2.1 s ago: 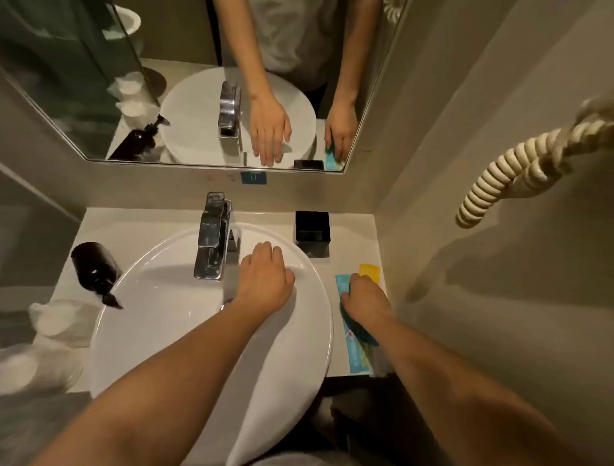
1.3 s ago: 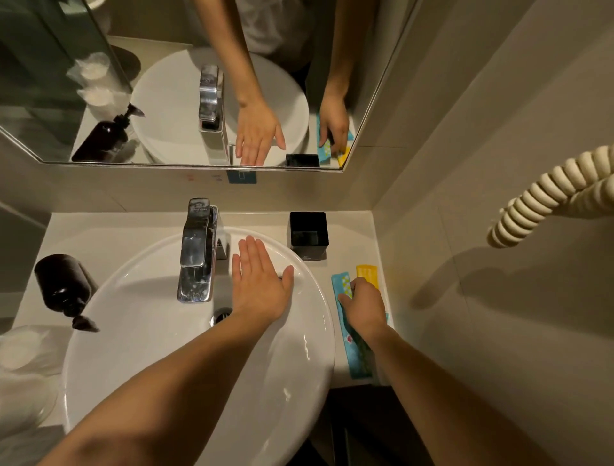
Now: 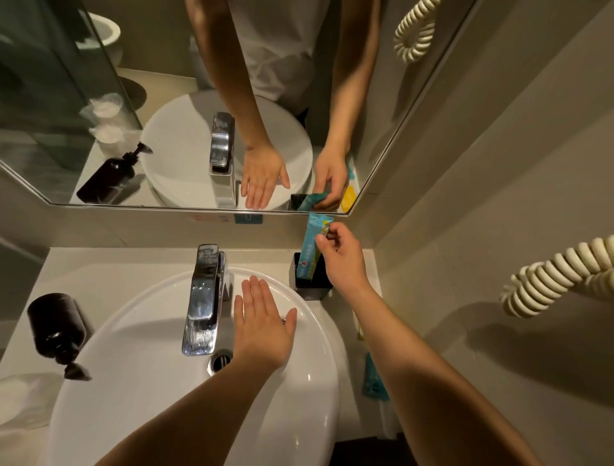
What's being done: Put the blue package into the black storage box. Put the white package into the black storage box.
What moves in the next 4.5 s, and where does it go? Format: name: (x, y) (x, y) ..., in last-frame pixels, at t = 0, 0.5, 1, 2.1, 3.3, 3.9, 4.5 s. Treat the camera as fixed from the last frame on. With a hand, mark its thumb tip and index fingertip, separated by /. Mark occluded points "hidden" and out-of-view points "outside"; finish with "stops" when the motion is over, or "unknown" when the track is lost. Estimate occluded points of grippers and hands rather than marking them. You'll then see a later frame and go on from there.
long white package: (388, 415) (388, 415) (388, 415) hidden (383, 360) (339, 250) (323, 262)
right hand: (320, 236)/(319, 235) (315, 236)/(314, 232) (328, 244)/(329, 233) (371, 353)/(380, 342) (387, 324)/(390, 338) (347, 230)/(348, 229) (328, 247)/(330, 247)

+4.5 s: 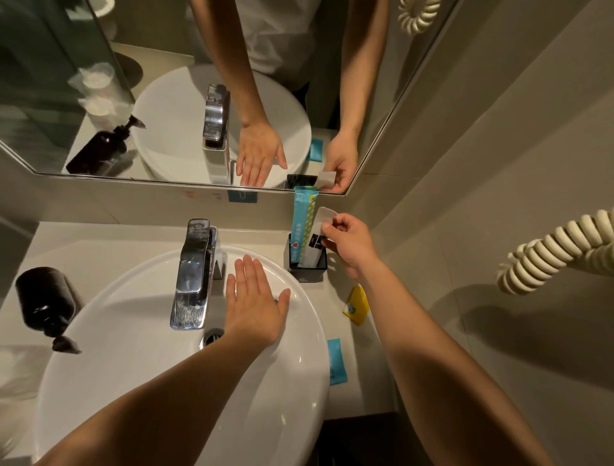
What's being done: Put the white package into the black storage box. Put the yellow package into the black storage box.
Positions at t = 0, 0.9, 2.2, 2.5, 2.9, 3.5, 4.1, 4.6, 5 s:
small yellow sachet: (357, 305) (357, 305) (346, 273) (334, 237) (308, 249) (304, 254) stops
right hand: (323, 228)/(326, 227) (345, 241)/(346, 236) (361, 264)/(359, 270) (352, 229)/(350, 228) (318, 242)/(316, 242) (315, 246)/(314, 247) (325, 251)/(323, 249) (339, 327)/(345, 328) (329, 346)/(344, 337)

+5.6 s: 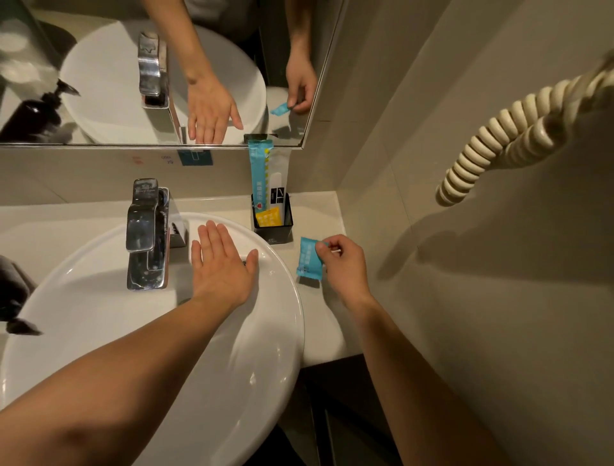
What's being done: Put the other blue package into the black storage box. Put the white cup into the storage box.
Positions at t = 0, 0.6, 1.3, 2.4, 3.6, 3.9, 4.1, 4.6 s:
small blue sachet: (310, 258) (275, 205) (273, 222) stops
left hand: (251, 250)/(216, 226) (252, 249)/(216, 224) (252, 249)/(216, 224) (242, 280)/(227, 253) outside outside outside outside
right hand: (322, 244)/(322, 250) (288, 195)/(285, 196) (281, 212)/(281, 214) (268, 273)/(276, 234) outside outside outside outside

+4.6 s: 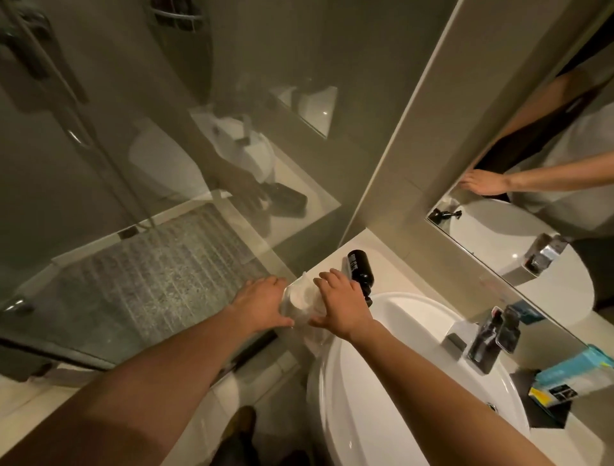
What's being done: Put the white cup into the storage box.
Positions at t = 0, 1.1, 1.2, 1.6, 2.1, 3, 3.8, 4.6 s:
white cup in plastic wrap: (298, 302) (301, 304) (302, 298) (353, 284) (525, 365) outside outside (608, 448)
left hand: (296, 323)/(285, 287) (295, 286)/(298, 287) (299, 279)/(302, 279) (356, 258)/(358, 259) (548, 334)/(547, 339) outside outside (599, 436)/(606, 433)
right hand: (306, 320)/(315, 280) (309, 288)/(307, 287) (315, 282)/(312, 281) (376, 274)/(371, 272) (551, 375)/(563, 358) outside outside (598, 455)/outside

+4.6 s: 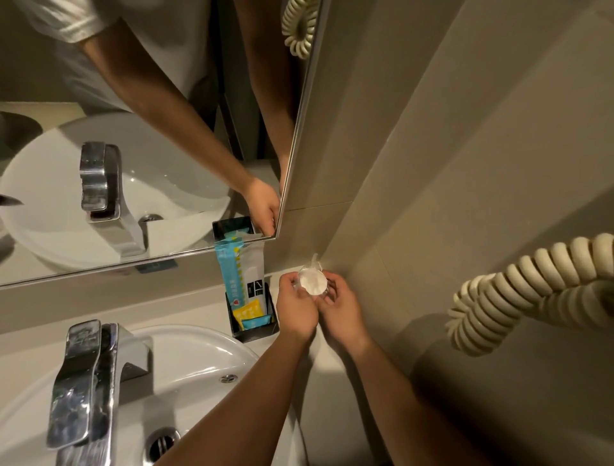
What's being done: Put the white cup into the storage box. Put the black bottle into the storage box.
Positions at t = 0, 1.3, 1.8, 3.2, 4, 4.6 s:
left hand: (300, 287)/(302, 276) (298, 360)/(296, 327) outside outside outside outside
right hand: (311, 300)/(316, 275) (324, 372)/(335, 326) outside outside outside outside

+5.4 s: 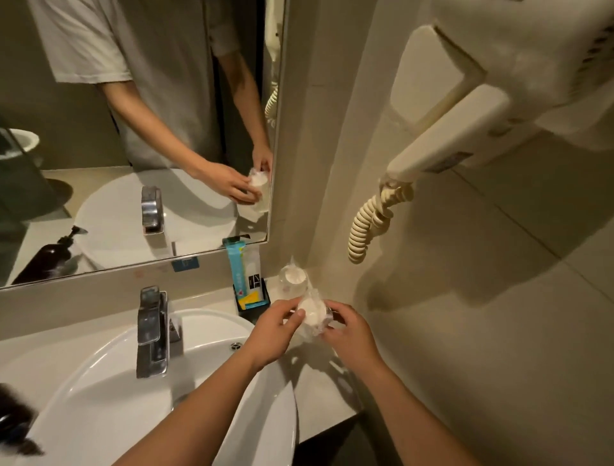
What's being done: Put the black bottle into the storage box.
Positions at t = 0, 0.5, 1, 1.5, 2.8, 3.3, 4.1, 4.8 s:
left hand: (302, 309)/(309, 297) (294, 308)/(299, 296) (293, 304)/(299, 296) (292, 302)/(297, 296) (297, 306)/(298, 306) (293, 325)/(277, 290) outside/(72, 433) outside
right hand: (314, 327)/(318, 303) (311, 314)/(309, 301) (314, 306)/(307, 299) (314, 305)/(303, 296) (319, 303)/(313, 296) (309, 316)/(318, 289) outside/(171, 386) outside

